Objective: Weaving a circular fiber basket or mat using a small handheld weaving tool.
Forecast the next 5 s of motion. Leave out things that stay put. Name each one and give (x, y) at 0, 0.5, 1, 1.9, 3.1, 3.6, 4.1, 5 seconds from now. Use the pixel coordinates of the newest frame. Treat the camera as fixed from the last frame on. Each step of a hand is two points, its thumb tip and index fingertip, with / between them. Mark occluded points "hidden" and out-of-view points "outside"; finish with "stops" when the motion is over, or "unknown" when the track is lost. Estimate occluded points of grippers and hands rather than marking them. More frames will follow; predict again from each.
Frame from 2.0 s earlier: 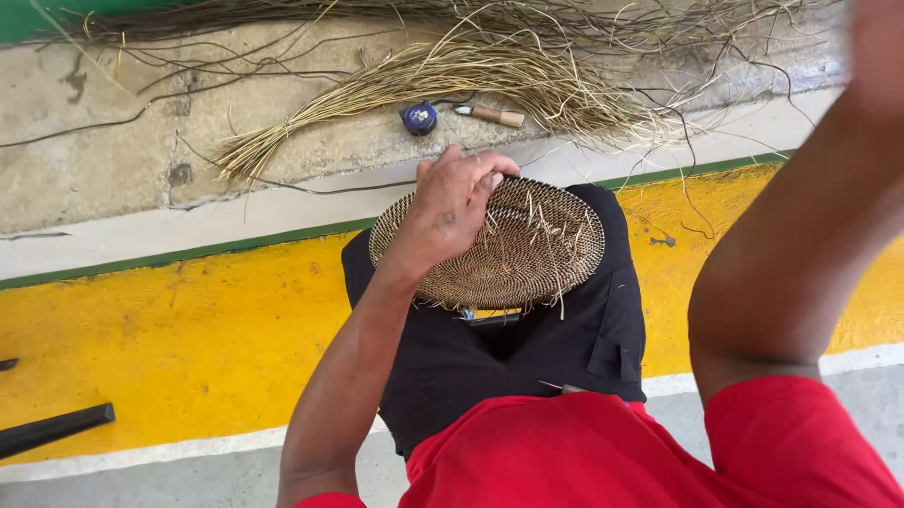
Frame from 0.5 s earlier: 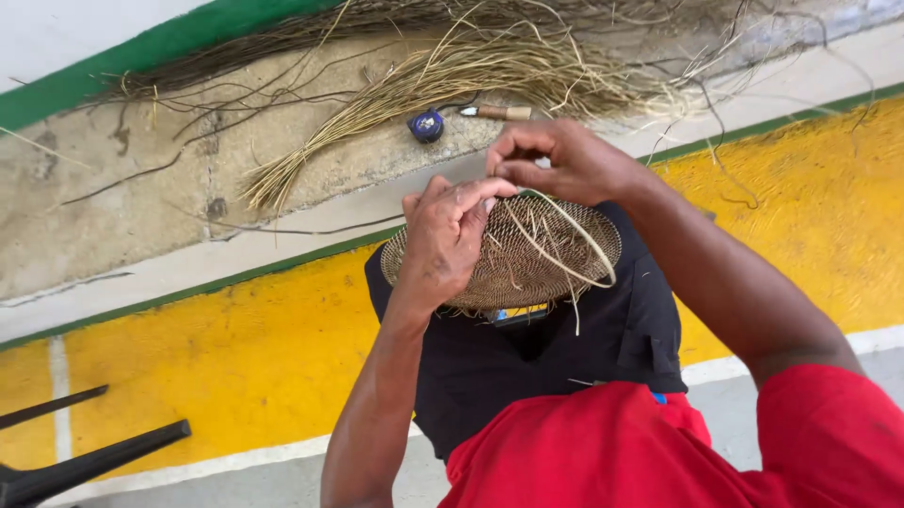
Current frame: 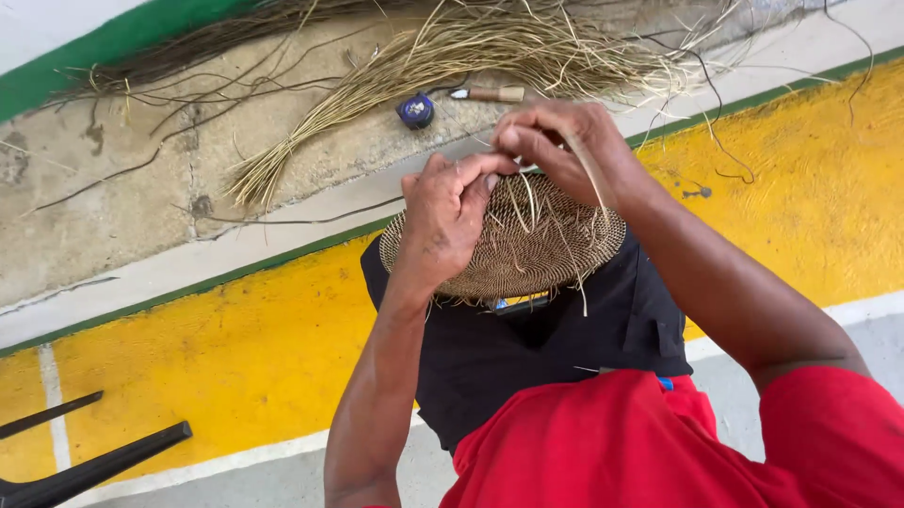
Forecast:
round woven fiber basket: (504, 234) (500, 233) (488, 229) (482, 229) (513, 232) (510, 233) (509, 243) (493, 240)
pale weaving fiber strand: (590, 176) (492, 113) outside (506, 33) (519, 202) (509, 151) (496, 78) (559, 28)
left hand: (499, 177)/(515, 168) (492, 176)/(498, 163) (485, 161)/(499, 153) (481, 160)/(502, 144) (485, 176)/(500, 163) (481, 184)/(496, 171) (483, 179)/(491, 166) (491, 178)/(501, 161)
right hand: (505, 142)/(495, 140) outside outside (520, 152)/(527, 147) (484, 126)/(494, 139) unknown

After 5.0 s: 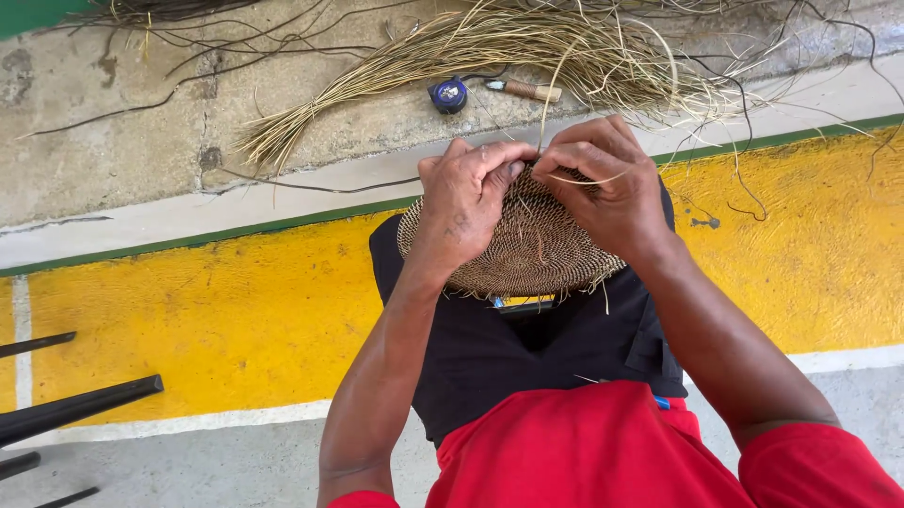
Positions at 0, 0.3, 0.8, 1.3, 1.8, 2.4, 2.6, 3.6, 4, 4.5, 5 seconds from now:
round woven fiber basket: (516, 230) (525, 232) (541, 228) (553, 241) (547, 238) (549, 240) (540, 241) (521, 248) (524, 242) (518, 250) (525, 259)
pale weaving fiber strand: (614, 21) (616, 64) (623, 115) (588, 342) (555, 240) (544, 100) (503, 140) (511, 79) (518, 160) (526, 254) (455, 176)
left hand: (521, 167)/(533, 151) (519, 164)/(531, 150) (519, 173)/(529, 159) (535, 212)/(544, 205) (530, 187)/(536, 178) (534, 185)/(541, 175) (522, 184)/(527, 175) (463, 196)/(458, 184) (499, 171)/(495, 164) (490, 324)/(491, 319) (501, 318)/(496, 308)
right hand: (537, 181)/(542, 167) (531, 182)/(535, 164) (549, 187)/(546, 168) (528, 184)/(514, 180) (520, 132)/(540, 148) (531, 143)/(552, 160) (504, 89)/(528, 109) (611, 228)/(599, 220) (628, 229)/(619, 221) (620, 234)/(602, 224) (624, 257)/(608, 239)

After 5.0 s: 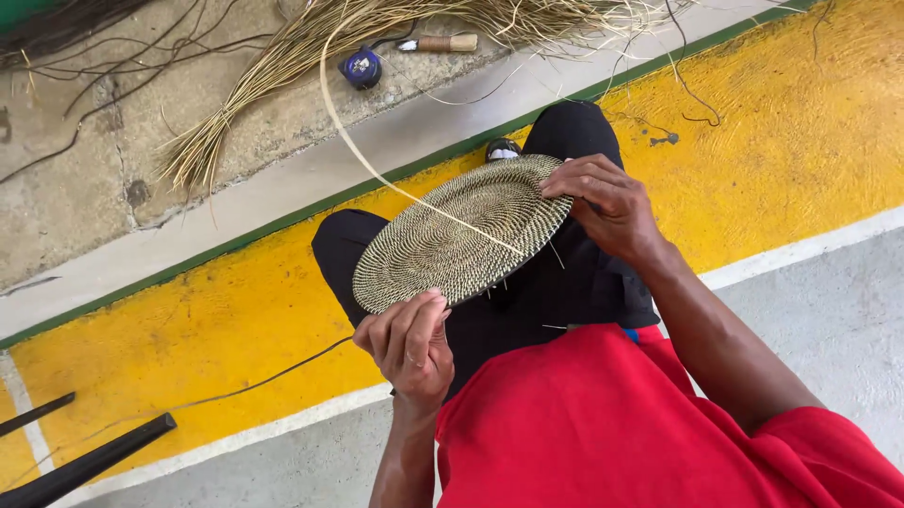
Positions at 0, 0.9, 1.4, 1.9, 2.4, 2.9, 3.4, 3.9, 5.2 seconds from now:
round woven fiber basket: (463, 234) (475, 259) (463, 265) (465, 245) (447, 215) (442, 212) (440, 219) (444, 217) (467, 231)
pale weaving fiber strand: (364, 162) (431, 162) (418, 164) (461, 171) (467, 154) (475, 132) (483, 111) (580, 159) (600, 174)
left hand: (448, 306)/(440, 298) (437, 301)/(429, 288) (457, 323)/(439, 316) (466, 234)/(453, 221) (448, 151)/(444, 151) (435, 135)/(465, 112) (436, 162)/(464, 125) (441, 165)/(471, 130) (444, 209)/(445, 193)
right hand: (570, 205)/(548, 191) (591, 236)/(582, 221) (533, 282)/(542, 265) (534, 218)/(535, 193) (472, 111)/(465, 128) unknown

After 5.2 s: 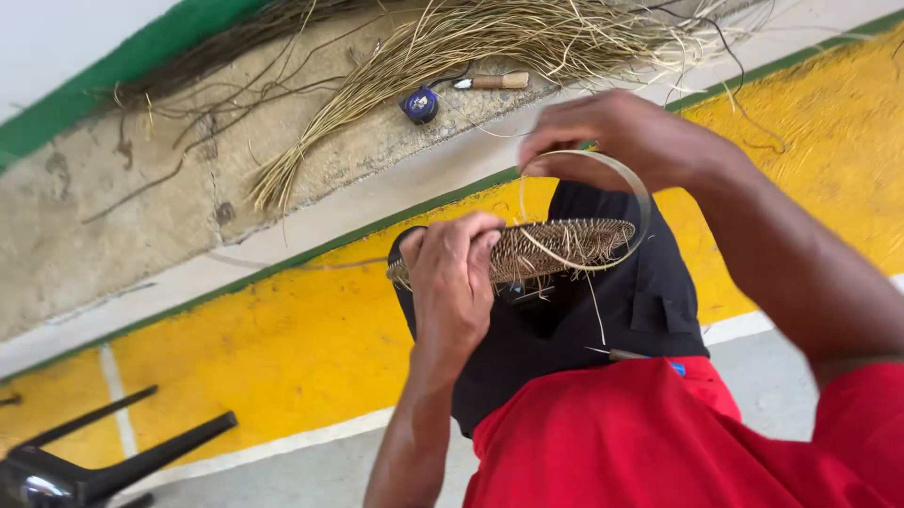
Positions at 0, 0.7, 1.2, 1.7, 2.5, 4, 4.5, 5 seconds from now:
round woven fiber basket: (511, 251) (525, 253) (528, 247) (529, 253) (522, 260) (513, 273) (515, 268) (512, 254)
pale weaving fiber strand: (643, 205) (555, 226) (548, 172) (538, 86) (600, 106) (597, 321) (562, 253) (464, 123)
left hand: (492, 229)/(493, 215) (502, 225)/(505, 213) (514, 218)/(514, 210) (499, 210)/(515, 190) (502, 219)/(519, 195) (498, 258)/(489, 249) (504, 238)/(505, 226) (502, 220)/(503, 213)
right hand: (543, 190)/(527, 180) (505, 191)/(495, 195) unknown

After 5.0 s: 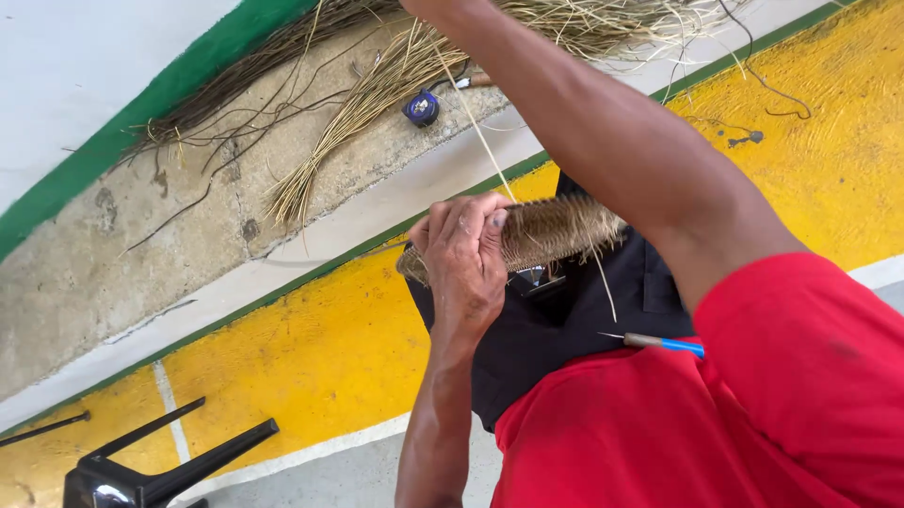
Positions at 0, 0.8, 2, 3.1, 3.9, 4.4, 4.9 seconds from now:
round woven fiber basket: (514, 238) (501, 240) (500, 243) (493, 249) (505, 241) (491, 246) (485, 246)
pale weaving fiber strand: (475, 124) (503, 133) (513, 101) (551, 197) (510, 164) (479, 139) (548, 109)
left hand: (501, 207)/(503, 200) (488, 207)/(498, 175) (496, 198)/(493, 191) (488, 221)/(489, 207) (486, 207)/(489, 198) (472, 217)/(485, 181) (473, 214)/(487, 179)
right hand: (451, 8)/(455, 31) (526, 209)/(531, 181) (526, 212)/(522, 199) (508, 163)/(501, 168) unknown

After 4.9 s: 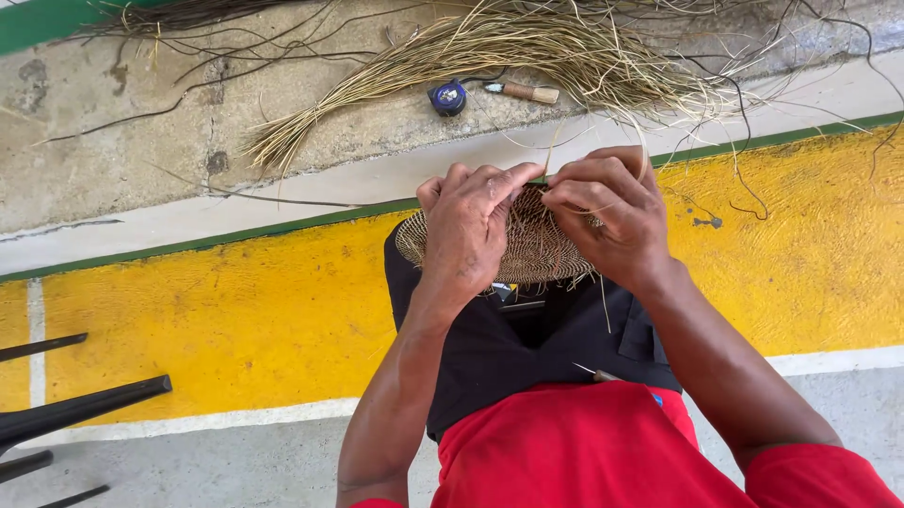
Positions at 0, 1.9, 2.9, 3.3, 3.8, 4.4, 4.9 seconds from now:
round woven fiber basket: (516, 234) (549, 228) (532, 234) (531, 234) (535, 233) (548, 232) (550, 221)
pale weaving fiber strand: (621, 113) hidden (593, 108) (593, 108) (597, 210) (502, 141) (512, 112)
left hand: (511, 199)/(540, 166) (516, 175)/(529, 162) (515, 190)/(533, 164) (513, 190)/(533, 162) (513, 197)/(538, 174) (516, 197)/(538, 180) (516, 181)/(519, 169)

